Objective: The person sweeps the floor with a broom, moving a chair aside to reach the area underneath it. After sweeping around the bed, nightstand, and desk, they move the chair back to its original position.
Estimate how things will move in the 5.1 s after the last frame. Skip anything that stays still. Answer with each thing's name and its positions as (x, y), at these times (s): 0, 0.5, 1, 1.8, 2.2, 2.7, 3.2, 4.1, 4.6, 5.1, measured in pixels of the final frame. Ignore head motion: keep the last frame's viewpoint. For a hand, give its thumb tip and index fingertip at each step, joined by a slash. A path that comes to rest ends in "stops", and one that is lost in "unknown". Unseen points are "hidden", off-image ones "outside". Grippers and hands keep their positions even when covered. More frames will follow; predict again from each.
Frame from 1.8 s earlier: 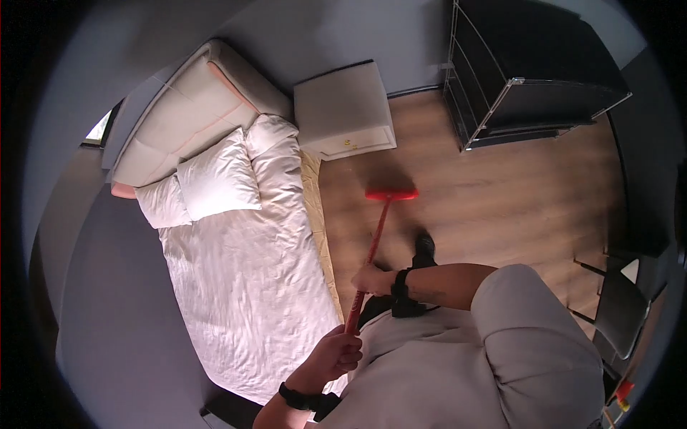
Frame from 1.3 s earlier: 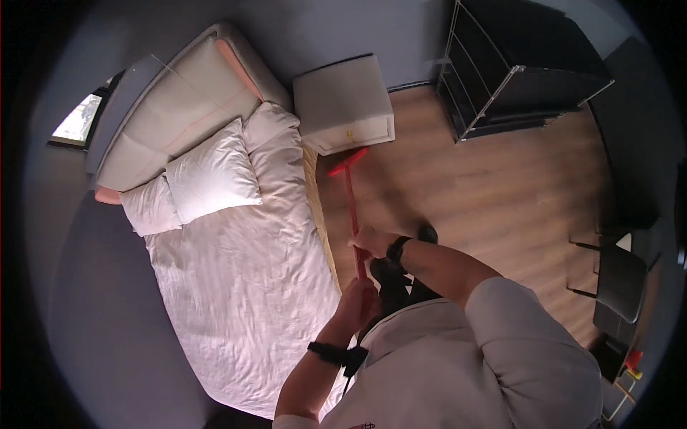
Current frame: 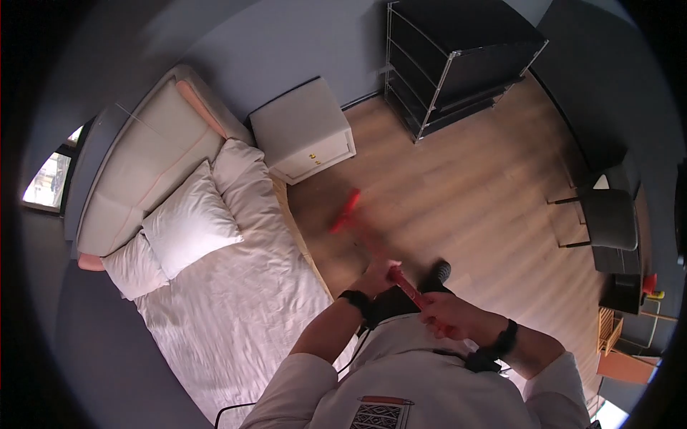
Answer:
red long-handled broom: (372, 250) (365, 253) (414, 228) (480, 229) (476, 248) (403, 284) (413, 296) (447, 285) (447, 282) (409, 309)
left hand: (397, 265)/(394, 268) (393, 271)/(393, 272) (433, 249)/(431, 249) (485, 253)/(484, 253) (489, 267)/(489, 267) (433, 299)/(431, 296) (449, 310)/(447, 308) (479, 297)/(476, 295) (470, 311)/(468, 313) (451, 318)/(450, 319)
right hand: (420, 314)/(421, 308) (422, 294)/(423, 296) (477, 287)/(477, 286) (534, 290)/(534, 288) (535, 298)/(534, 300) (475, 321)/(473, 320) (485, 340)/(483, 338) (513, 350)/(509, 348) (498, 342)/(493, 343) (481, 359)/(481, 354)

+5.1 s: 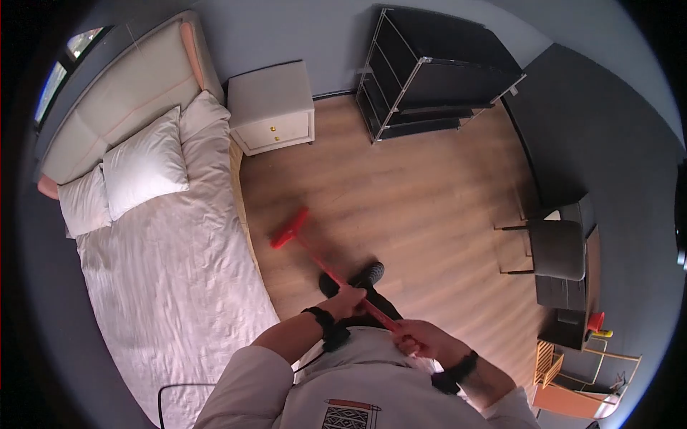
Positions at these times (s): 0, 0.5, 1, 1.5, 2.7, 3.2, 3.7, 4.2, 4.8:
red long-handled broom: (325, 269) (322, 276) (327, 287) (412, 282) (467, 294) (460, 321) (379, 354) (381, 349) (418, 355)
left hand: (370, 294)/(369, 296) (358, 306)/(357, 306) (359, 310)/(356, 308) (430, 307)/(426, 308) (459, 304)/(459, 307) (458, 335)/(456, 334) (390, 343)/(386, 343) (395, 345)/(394, 347) (429, 359)/(428, 359)
right hand: (397, 334)/(396, 330) (383, 332)/(385, 328) (394, 328)/(394, 327) (466, 332)/(464, 329) (508, 328)/(508, 328) (510, 365)/(508, 361) (436, 373)/(434, 372) (436, 370)/(433, 371) (463, 385)/(463, 384)

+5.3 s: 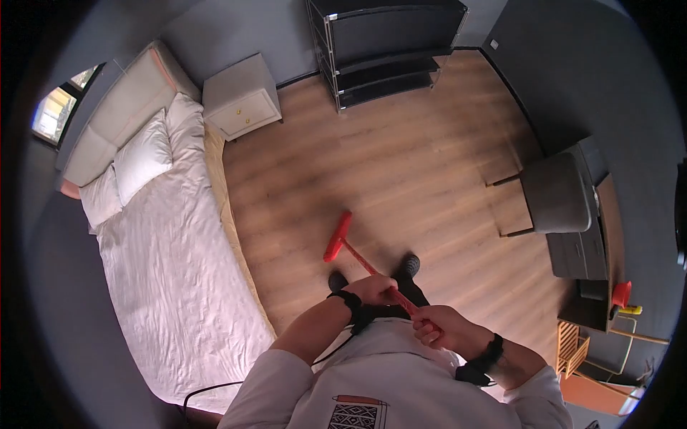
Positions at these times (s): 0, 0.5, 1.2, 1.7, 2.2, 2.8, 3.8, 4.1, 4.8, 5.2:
red long-handled broom: (366, 266) (412, 229) (464, 208) (492, 206) (472, 188) (503, 170) (557, 195) (578, 198) (565, 185) (574, 179)
left hand: (396, 297)/(393, 297) (433, 259)/(430, 262) (474, 247)/(473, 247) (499, 247)/(498, 247) (480, 236)/(479, 237) (505, 212)/(505, 211) (548, 225)/(548, 223) (567, 225)/(568, 224) (559, 215)/(558, 214) (581, 203)/(578, 202)
right hand: (415, 318)/(420, 317) (471, 279)/(470, 278) (518, 267)/(515, 265) (547, 255)/(544, 251) (520, 239)/(520, 239) (538, 224)/(537, 223) (583, 231)/(582, 230) (607, 229)/(605, 228) (579, 211)/(579, 212) (569, 196)/(563, 203)

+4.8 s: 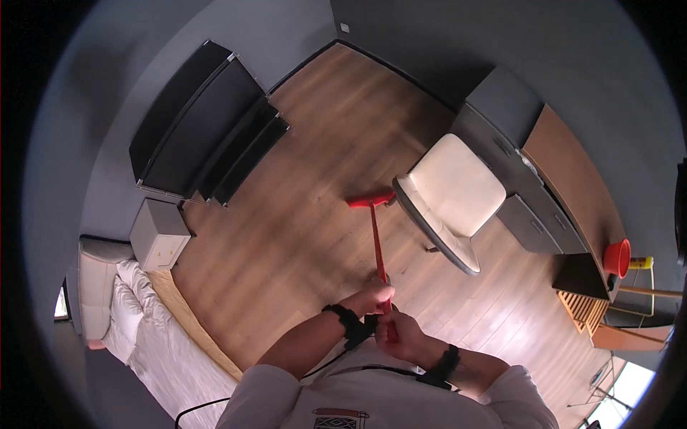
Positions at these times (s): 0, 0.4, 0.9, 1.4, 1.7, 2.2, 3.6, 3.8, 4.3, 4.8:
red long-handled broom: (379, 255) (358, 270) (383, 273) (376, 271) (340, 308) (343, 330) (349, 370) (338, 378) (341, 374) (306, 408)
left hand: (392, 293)/(390, 293) (370, 312)/(371, 306) (368, 330)/(371, 315) (353, 318)/(351, 319) (312, 358)/(310, 361) (307, 387)/(307, 387) (321, 419)/(317, 420) outside (332, 428)/(326, 428) outside
right hand: (383, 315)/(383, 315) (377, 282)/(372, 293) (368, 284)/(369, 286) (372, 271)/(372, 280) (334, 313)/(337, 320) (343, 321)/(343, 329) (335, 377)/(339, 380) (328, 386)/(331, 389) (334, 376)/(340, 379) (306, 406)/(310, 410)

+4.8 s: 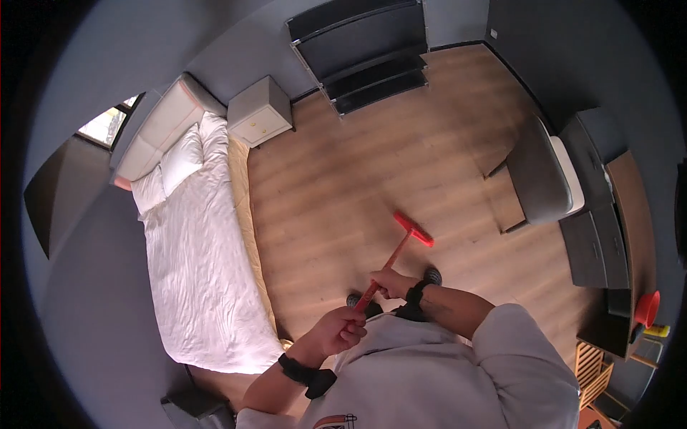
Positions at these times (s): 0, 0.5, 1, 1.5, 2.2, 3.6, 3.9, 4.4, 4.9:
red long-handled broom: (391, 261) (327, 281) (287, 284) (268, 299) (252, 276) (223, 233) (210, 257) (195, 274) (192, 287)
left hand: (361, 313)/(355, 317) (295, 325)/(291, 327) (262, 331)/(261, 331) (243, 354)/(242, 353) (224, 316)/(223, 317) (208, 270)/(208, 270) (192, 289)/(191, 289) (183, 314)/(184, 314) (189, 319)/(192, 322)
right hand: (371, 278)/(374, 284) (324, 295)/(327, 297) (296, 295)/(298, 299) (274, 322)/(276, 325) (260, 296)/(263, 300) (232, 256)/(233, 256) (224, 283)/(225, 283) (207, 294)/(209, 295) (200, 306)/(202, 306)

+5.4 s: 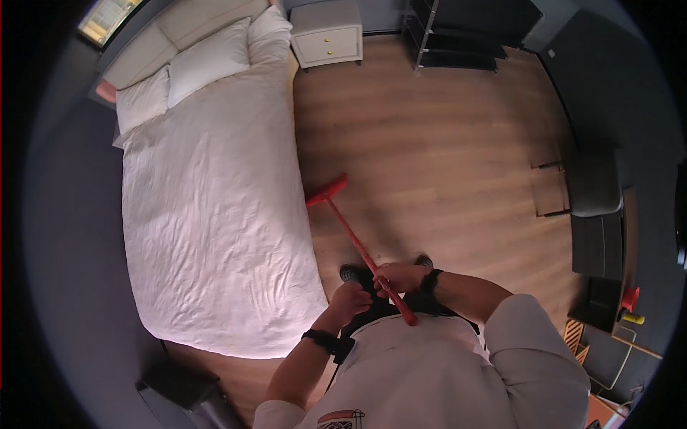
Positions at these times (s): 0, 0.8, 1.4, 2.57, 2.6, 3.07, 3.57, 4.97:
red long-handled broom: (359, 246) (444, 260) (442, 268) (455, 292) (451, 288) (443, 303) (382, 312) (489, 295)
left hand: (358, 285)/(362, 288) (459, 289)/(457, 285) (449, 280)/(449, 284) (461, 308)/(459, 307) (457, 306)/(456, 305) (453, 322)/(452, 323) (399, 321)/(401, 319) (489, 309)/(487, 309)
right hand: (377, 281)/(375, 278) (495, 304)/(496, 305) (479, 300)/(479, 302) (495, 355)/(490, 357) (490, 352)/(486, 355) (479, 367)/(477, 369) (431, 351)/(434, 350) (513, 362)/(513, 358)

